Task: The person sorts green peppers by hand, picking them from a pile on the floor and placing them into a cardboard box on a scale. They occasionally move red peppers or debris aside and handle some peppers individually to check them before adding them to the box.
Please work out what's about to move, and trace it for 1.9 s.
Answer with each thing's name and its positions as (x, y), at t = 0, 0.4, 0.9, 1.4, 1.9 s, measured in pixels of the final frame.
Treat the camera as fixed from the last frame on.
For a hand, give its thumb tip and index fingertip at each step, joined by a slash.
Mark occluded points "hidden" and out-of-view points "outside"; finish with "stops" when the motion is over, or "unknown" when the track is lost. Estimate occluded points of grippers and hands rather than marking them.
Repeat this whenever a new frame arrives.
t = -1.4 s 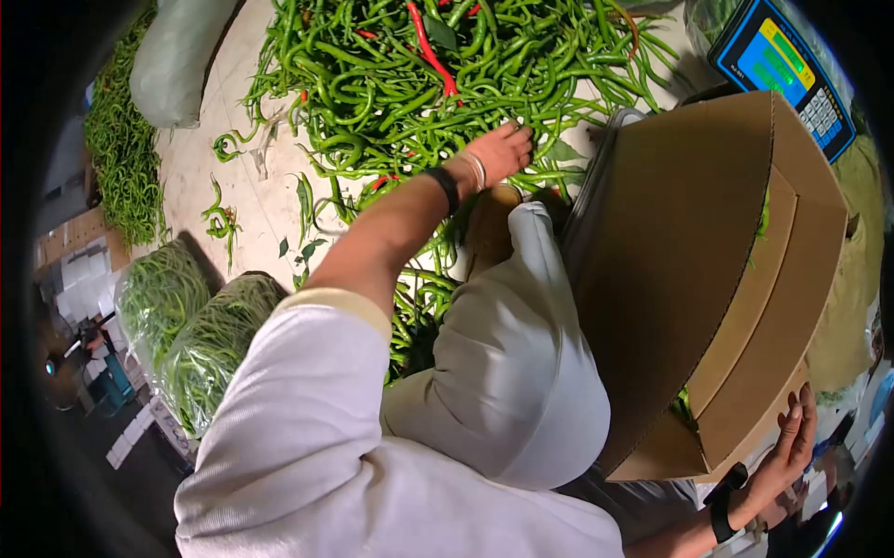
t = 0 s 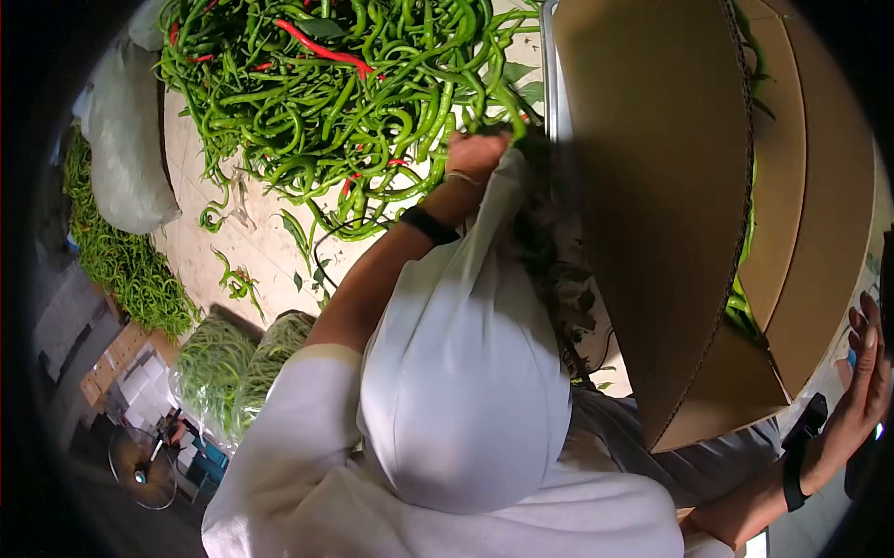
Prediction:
handful of green peppers: (500, 130) (486, 101) (462, 103) (170, 347) (167, 534)
left hand: (499, 154)/(502, 134) (475, 135)/(470, 109) (461, 146)/(457, 131) (196, 352)/(185, 340) (190, 548)/(157, 525)

